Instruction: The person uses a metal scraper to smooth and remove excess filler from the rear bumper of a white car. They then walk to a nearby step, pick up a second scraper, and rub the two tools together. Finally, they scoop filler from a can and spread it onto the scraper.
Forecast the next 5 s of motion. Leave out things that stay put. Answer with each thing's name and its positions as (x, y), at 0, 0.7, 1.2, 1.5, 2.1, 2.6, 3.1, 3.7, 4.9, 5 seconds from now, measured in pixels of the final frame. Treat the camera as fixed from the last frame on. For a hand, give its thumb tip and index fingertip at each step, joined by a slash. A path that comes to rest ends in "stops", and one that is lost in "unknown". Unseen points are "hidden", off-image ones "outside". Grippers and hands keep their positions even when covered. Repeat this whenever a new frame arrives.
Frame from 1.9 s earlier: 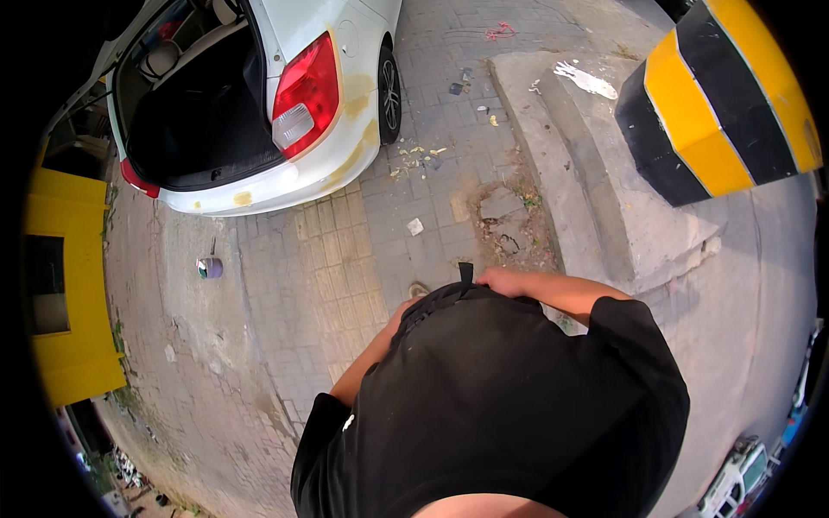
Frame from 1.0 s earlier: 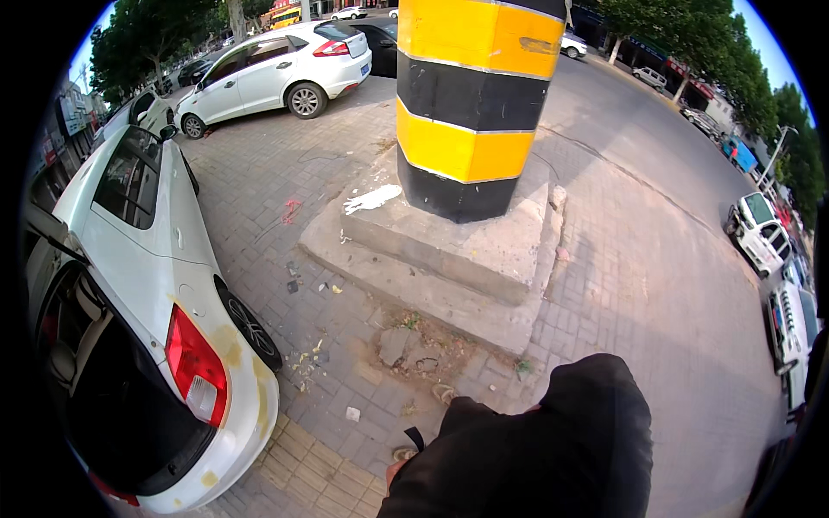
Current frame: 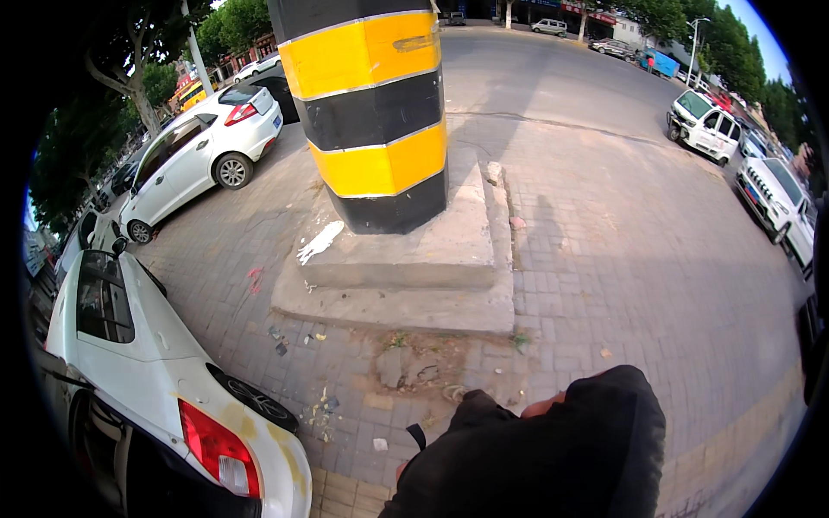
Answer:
shiny silver metal scraper: hidden hidden hidden hidden hidden hidden hidden (341, 409) (317, 390) (325, 395)
dark gray metal scraper: (333, 403) (333, 403) (333, 403) (333, 403) (333, 403) (333, 403) (333, 403) (335, 405) (307, 381) (315, 386)
left hand: (418, 443)/(418, 440) (415, 434)/(415, 433) (405, 418)/(404, 419) (404, 422)/(403, 424) (422, 435)/(419, 436) (371, 425)/(369, 433) (331, 416)/(334, 421) (347, 408)/(334, 416) (311, 396)/(318, 399) (317, 406)/(323, 413)
right hand: (520, 445)/(518, 446) (526, 418)/(525, 423) (429, 395)/(427, 394) (435, 409)/(433, 411) (441, 379)/(440, 385) (407, 388)/(412, 393) (332, 379)/(335, 381) (340, 386)/(340, 388) (312, 375)/(320, 382) (322, 378)/(329, 383)

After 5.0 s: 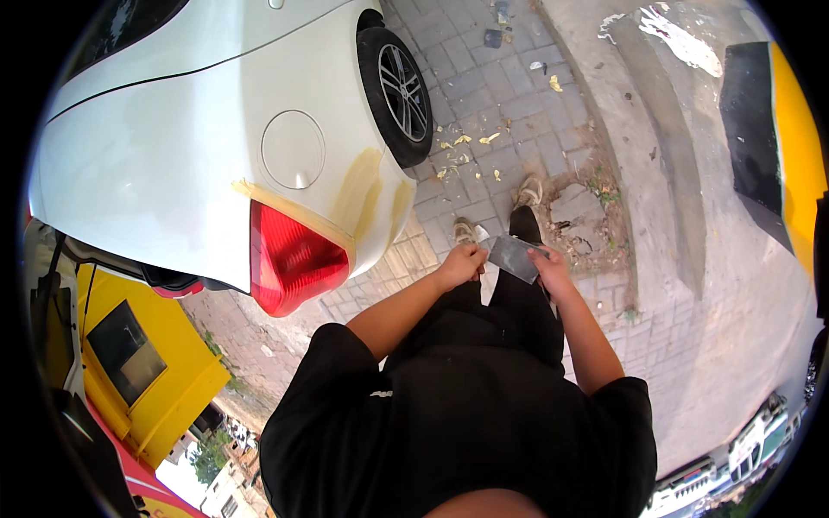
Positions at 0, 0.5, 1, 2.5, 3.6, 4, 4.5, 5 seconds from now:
shiny silver metal scraper: (509, 256) (582, 252) hidden (696, 233) (547, 455) (505, 464) (499, 488) (491, 513)
dark gray metal scraper: (514, 258) (582, 256) (646, 292) (697, 237) (549, 455) (522, 476) (479, 495) outside
left hand: (486, 248)/(484, 260) (408, 279)/(410, 271) (452, 212)/(452, 207) (441, 196)/(442, 192) (487, 457)/(514, 445) (516, 468)/(521, 466) (499, 491)/(513, 490) (488, 514)/(501, 514)
right hand: (531, 248)/(528, 252) (592, 257)/(587, 261) (652, 286)/(648, 286) (702, 254)/(695, 253) (536, 460)/(540, 442) (514, 476)/(517, 465) (462, 500)/(500, 485) outside/(491, 505)

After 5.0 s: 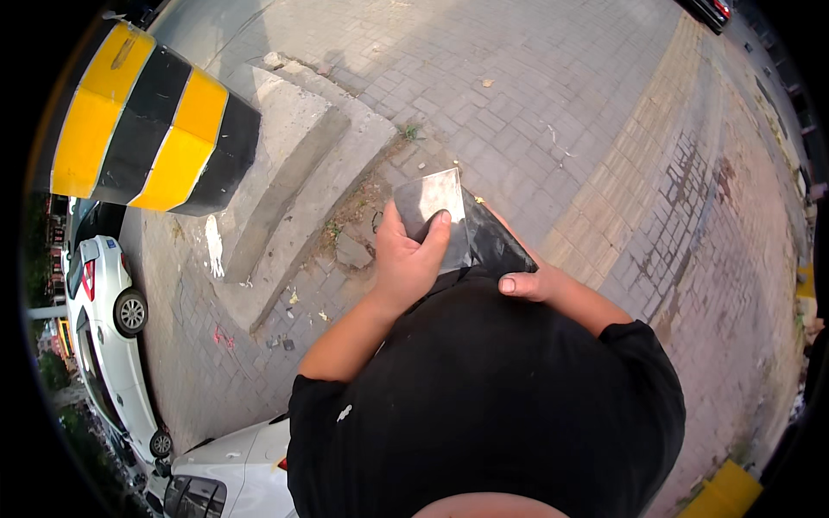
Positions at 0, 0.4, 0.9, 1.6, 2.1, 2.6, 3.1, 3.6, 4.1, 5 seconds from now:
shiny silver metal scraper: (434, 218) (456, 221) (502, 241) (487, 217) (474, 193) (507, 226) (466, 203) (445, 204) (460, 215) (429, 228)
dark gray metal scraper: (495, 241) (497, 239) (449, 212) (508, 240) (516, 225) (476, 180) (509, 210) (496, 215) (505, 233) (483, 252)
left hand: (444, 216)/(432, 195) (464, 224)/(455, 198) (488, 252)/(483, 223) (491, 229)/(477, 199) (481, 219)/(477, 193) (502, 241)/(494, 212) (467, 213)/(448, 178) (456, 202)/(437, 181) (483, 231)/(463, 205) (436, 221)/(423, 200)
right hand: (504, 280)/(467, 206) (498, 276)/(452, 193) (496, 277)/(438, 199) (504, 280)/(445, 209) (549, 250)/(455, 186) (589, 193)/(455, 144) (558, 168)/(451, 166) (508, 238)/(458, 166) (486, 269)/(453, 206) (463, 193)/(445, 213)

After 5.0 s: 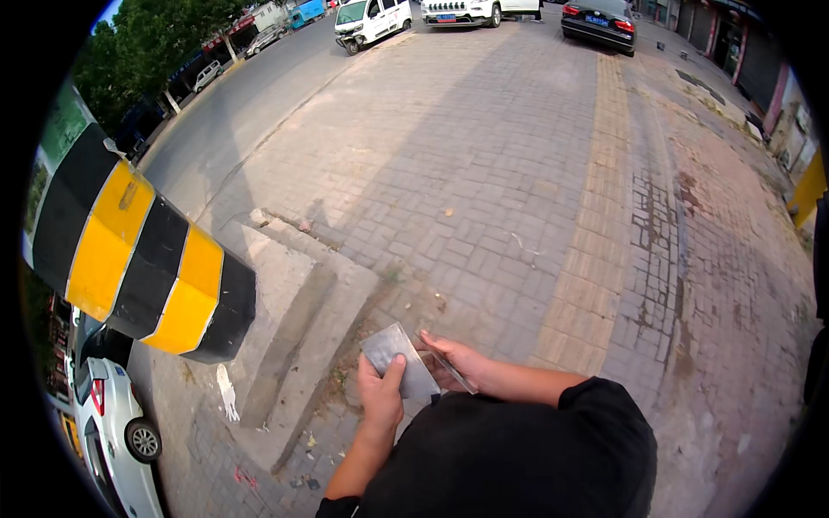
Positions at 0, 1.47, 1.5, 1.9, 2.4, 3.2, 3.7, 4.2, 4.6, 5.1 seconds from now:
shiny silver metal scraper: (399, 363) (433, 364) (432, 360) (418, 346) (438, 351) (410, 338) (382, 349) (397, 357) (397, 354) (435, 359)
dark gray metal scraper: (448, 372) (387, 347) (385, 343) (441, 358) (387, 347) (443, 353) (436, 350) (444, 362) (444, 362) (408, 345)
left hand: (403, 356)/(391, 342) (438, 373)/(423, 349) (432, 369)/(420, 346) (429, 361)/(416, 342) (437, 364)/(424, 341) (415, 350)/(397, 332) (391, 346)/(374, 331) (400, 359)/(385, 344) (413, 360)/(399, 343) (432, 364)/(417, 345)
right hand: (421, 330)/(411, 348) (446, 386)/(384, 331) (446, 386)/(385, 332) (440, 375)/(382, 338) (437, 372)/(381, 333) (457, 312)/(399, 341) (421, 386)/(402, 336) (435, 406)/(402, 350) (441, 410)/(403, 363) (445, 397)/(400, 358)

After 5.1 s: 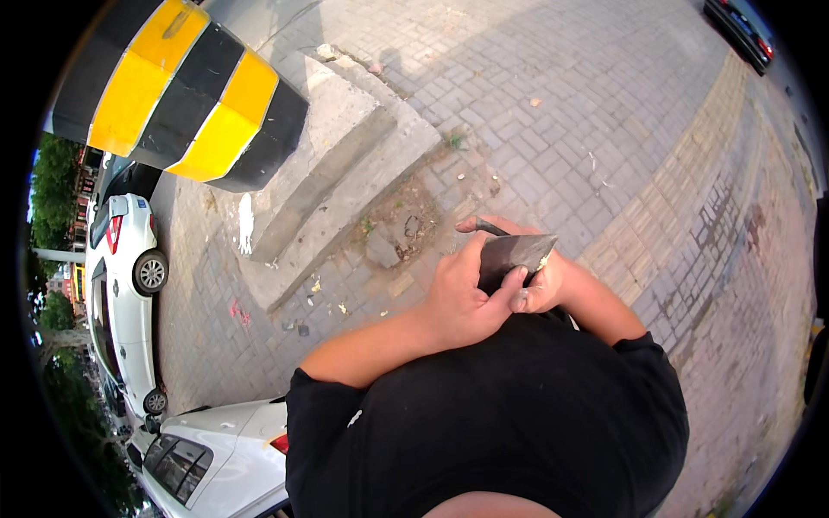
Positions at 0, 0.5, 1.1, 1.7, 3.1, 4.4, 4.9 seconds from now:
shiny silver metal scraper: (516, 258) (456, 225) (450, 223) (494, 238) (485, 225) (504, 218) (547, 253)
dark gray metal scraper: (491, 228) (545, 239) (521, 252) (534, 235) (547, 223) (555, 251) (486, 221)
left hand: (511, 262)/(500, 232) (463, 216)/(458, 190) (463, 216)/(450, 193) (494, 250)/(481, 228) (497, 239)/(479, 218) (519, 238)/(508, 201) (536, 260)/(535, 230)
right hand: (517, 311)/(470, 239) (528, 205)/(494, 226) (597, 270)/(485, 213) (539, 279)/(499, 187) (592, 254)/(516, 161) (622, 295)/(491, 177) (617, 322)/(477, 190)

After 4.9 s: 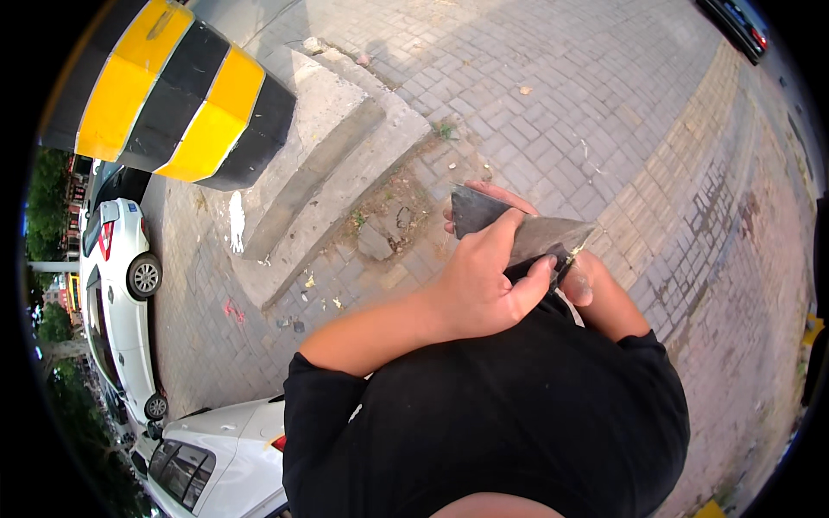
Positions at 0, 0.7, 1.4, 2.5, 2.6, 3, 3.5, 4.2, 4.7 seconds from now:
shiny silver metal scraper: (548, 246) (512, 196) (510, 253) (535, 248) (542, 246) (510, 219) (537, 209) (521, 218) (506, 263)
dark gray metal scraper: (484, 214) (483, 237) (436, 204) (474, 210) (497, 230) (532, 258) (500, 225) (419, 209) (461, 243)
left hand: (536, 253)/(535, 222) (482, 217)/(488, 232) (445, 210)/(441, 190) (499, 239)/(495, 219) (505, 250)/(502, 225) (518, 268)/(516, 241) (502, 239)/(493, 221) (429, 209)/(424, 191) (457, 239)/(479, 220)
right hand: (622, 317)/(474, 181) (522, 208)/(493, 192) (499, 297)/(489, 199) (563, 278)/(482, 202) (574, 267)/(479, 193) (617, 220)/(480, 176) (634, 210)/(501, 150) (561, 215)/(512, 178) (535, 261)/(476, 206)

